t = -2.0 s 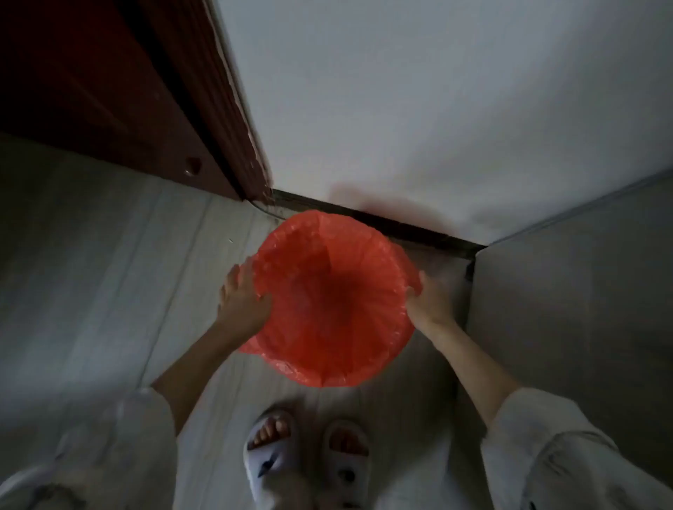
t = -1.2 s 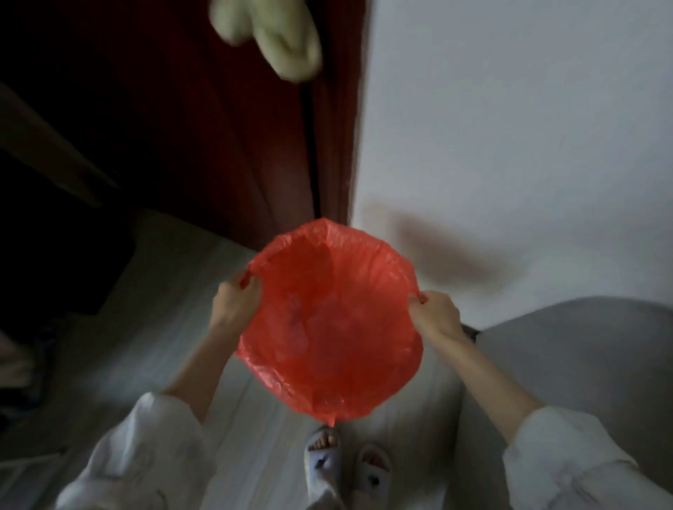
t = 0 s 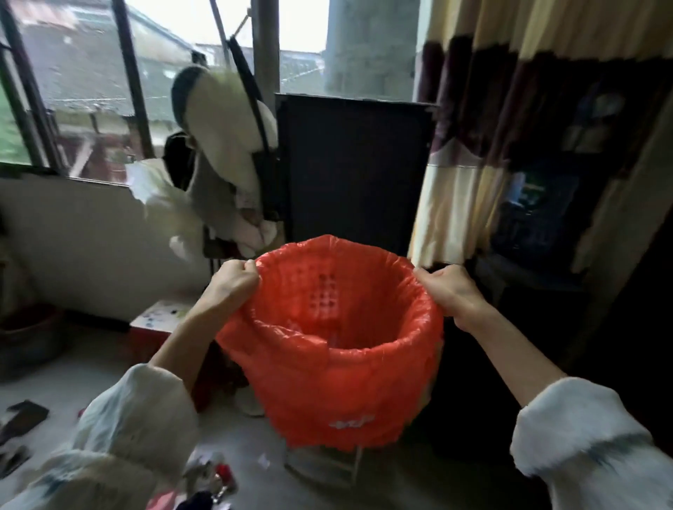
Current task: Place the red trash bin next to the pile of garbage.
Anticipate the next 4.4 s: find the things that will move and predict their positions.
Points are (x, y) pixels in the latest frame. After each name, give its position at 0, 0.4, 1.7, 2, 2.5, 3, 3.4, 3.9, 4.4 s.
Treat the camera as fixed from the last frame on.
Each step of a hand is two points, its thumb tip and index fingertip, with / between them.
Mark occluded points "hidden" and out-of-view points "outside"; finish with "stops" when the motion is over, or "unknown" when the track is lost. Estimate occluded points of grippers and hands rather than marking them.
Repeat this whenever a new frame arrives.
trash bin with red liner: (334, 336) (183, 282) outside outside outside outside outside outside outside
left hand: (251, 259)/(260, 283) (79, 241)/(89, 256) outside outside outside outside outside outside outside
right hand: (408, 266)/(426, 287) (251, 219)/(256, 241) outside outside outside (21, 309)/(28, 313) (34, 383)/(35, 389) outside outside

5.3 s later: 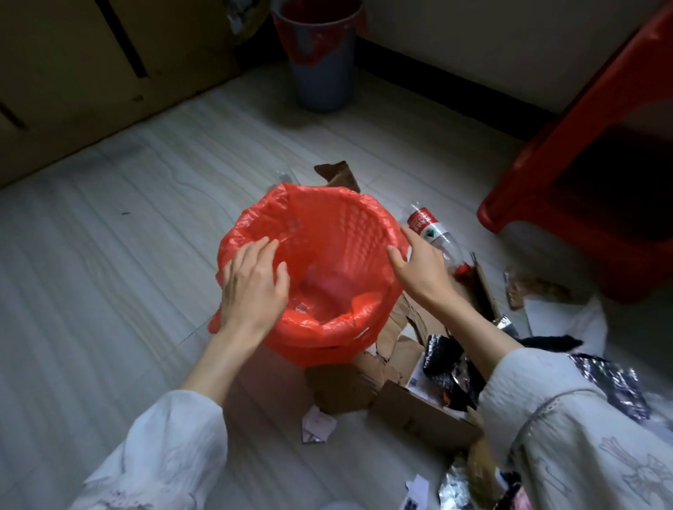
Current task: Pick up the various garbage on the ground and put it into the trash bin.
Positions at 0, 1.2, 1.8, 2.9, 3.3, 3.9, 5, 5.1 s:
torn black and silver plastic mailer: hidden (507, 488) (491, 491) (459, 478) (493, 459) (399, 294) (323, 300) (323, 300)
left hand: (281, 263)/(273, 242) (454, 504)/(481, 471) (450, 496)/(465, 487) (431, 477)/(435, 473) (460, 452)/(468, 441) (329, 246)/(329, 232) (360, 303)/(375, 285) (391, 344)/(408, 328)
right hand: (390, 242)/(390, 227) (528, 507)/(535, 466) (541, 487)/(530, 469) (492, 467)/(498, 439) (545, 428)/(539, 423) (486, 234)/(477, 256) (439, 307)/(425, 311) (457, 350)/(446, 357)

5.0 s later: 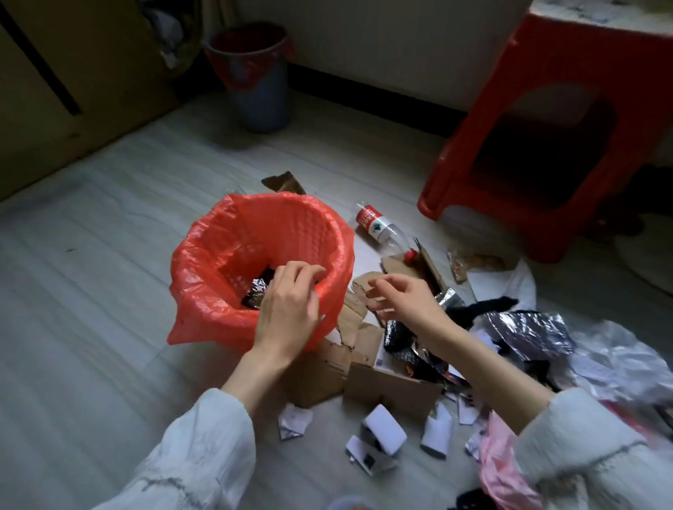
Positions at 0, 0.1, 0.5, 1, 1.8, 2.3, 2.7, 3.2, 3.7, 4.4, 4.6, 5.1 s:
white foam block with black mark: (384, 429) (384, 429) (384, 429) (425, 446) (412, 362) (305, 262) (296, 288) stops
white paper and label scraps: (294, 421) (294, 421) (294, 421) (345, 439) (361, 391) (257, 275) (269, 293) hidden hidden hidden hidden hidden
curled white paper piece: (437, 431) (437, 431) (437, 431) (437, 431) (437, 431) (437, 431) (437, 431) (437, 431) (436, 441) (412, 458) (413, 457) (429, 472)
crumpled printed paper scraps: hidden hidden (480, 445) (480, 445) (480, 445) (480, 445) (480, 445) (480, 445) (474, 456) (466, 421) (467, 432) (476, 425)
left hand: (308, 289)/(319, 271) (339, 319)/(353, 303) (329, 448)/(333, 422) (382, 466)/(355, 424) (345, 393)/(357, 383) (262, 287)/(258, 246) (354, 357)/(371, 337) (435, 457)/(458, 437) (426, 473)/(430, 470) (382, 497)/(412, 467) (378, 505)/(412, 470) (431, 494)/(441, 464)
right hand: (376, 279)/(365, 286) (399, 316)/(390, 323) (389, 443)/(408, 410) (424, 454)/(436, 437) (413, 364)/(427, 346) (322, 244)/(341, 250) (432, 343)/(424, 352) (506, 495)/(499, 493) (478, 460)/(480, 443) (464, 436)/(467, 405) (469, 442)/(470, 430) (467, 423)/(470, 406)

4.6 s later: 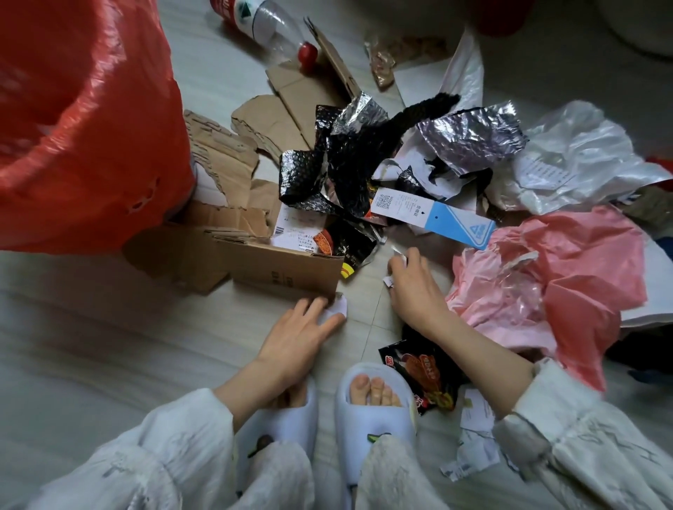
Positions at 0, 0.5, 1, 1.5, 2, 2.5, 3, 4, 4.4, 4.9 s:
curled white paper piece: (335, 308) (342, 325) outside outside hidden hidden hidden hidden hidden hidden
crumpled printed paper scraps: (393, 268) (397, 261) (98, 90) hidden hidden hidden hidden hidden hidden hidden
black bubble wrap strip: (302, 177) (302, 177) (302, 177) (302, 177) (305, 174) (292, 169) (292, 170) (34, 54) stops
silver and black foil scrap: (357, 123) (357, 123) (357, 123) (357, 123) (357, 123) (349, 161) (385, 133) (47, 129) stops
left hand: (301, 362)/(333, 322) (342, 348)/(355, 313) outside (48, 177)/(59, 129) (292, 192)/(299, 156) (268, 167)/(266, 123) (238, 136)/(272, 105) outside (99, 136)/(127, 88) (302, 205)/(313, 194)
right hand: (395, 279)/(396, 266) (385, 262)/(390, 242) (21, 82)/(54, 45) (213, 113)/(205, 104) (351, 268)/(363, 222) (377, 181)/(370, 171) (397, 148)/(389, 174) outside (245, 122)/(221, 92) (354, 261)/(340, 216)

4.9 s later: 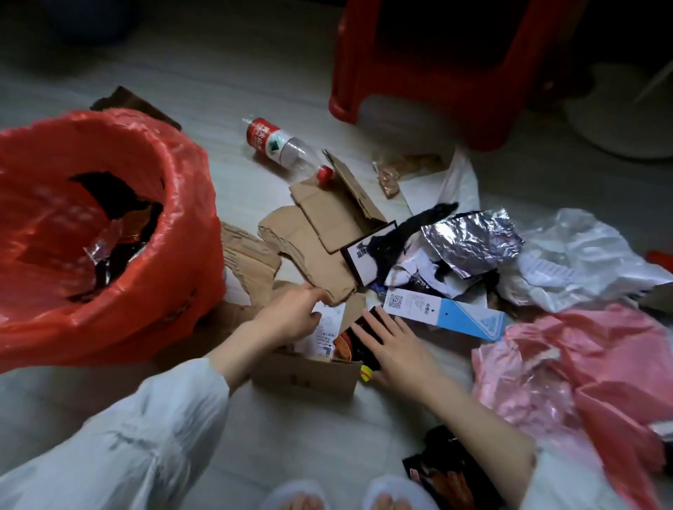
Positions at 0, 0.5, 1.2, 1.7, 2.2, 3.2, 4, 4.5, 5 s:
white card with black border: (368, 256) (372, 254) (375, 268) (346, 278) (76, 161) hidden hidden hidden hidden
snack wrapper with blue and white tag: (363, 344) (402, 335) (405, 364) (408, 349) (277, 202) (112, 254) stops
small printed wrapper scrap: hidden (354, 358) (354, 358) (354, 358) hidden hidden hidden (163, 233) hidden
small white sachet: (444, 414) (444, 414) (444, 414) (444, 414) (444, 414) (444, 414) (365, 348) (280, 277) hidden
left hand: (321, 308)/(331, 296) (354, 280)/(366, 240) (358, 282)/(361, 278) (327, 272)/(327, 259) (16, 184)/outside (329, 323)/(351, 308) (363, 338)/(366, 337) (173, 229)/(186, 214) (30, 256)/(41, 213)
right hand: (372, 361)/(356, 315) (429, 354)/(424, 354) (421, 363)/(423, 333) (414, 351)/(418, 340) (247, 191)/(247, 204) (408, 344)/(400, 343) (434, 392)/(425, 378) (274, 263)/(277, 256) (104, 215)/(173, 193)

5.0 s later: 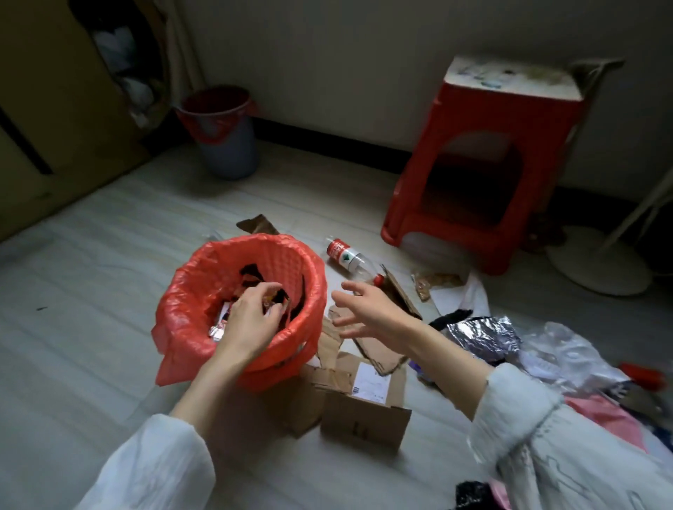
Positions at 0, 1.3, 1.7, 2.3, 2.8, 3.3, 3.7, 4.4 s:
pink plastic bag: (605, 419) (605, 419) (636, 451) (650, 459) (612, 380) (430, 282) (438, 305) (449, 316)
clear plastic wrapper: (551, 455) (551, 455) (547, 444) (541, 428) (459, 335) (286, 295) (273, 299) (251, 315)
left hand: (279, 305)/(282, 286) (546, 502)/(530, 419) (552, 476)/(568, 438) (506, 420)/(524, 412) (423, 315)/(432, 301) (282, 294)/(249, 284) (266, 305)/(256, 299) (303, 292)/(262, 273)
right hand: (330, 291)/(339, 284) outside/(608, 473) outside/(586, 488) outside/(601, 488) (600, 391)/(573, 354) (458, 286)/(432, 277) (471, 311)/(454, 319) (479, 310)/(473, 327)

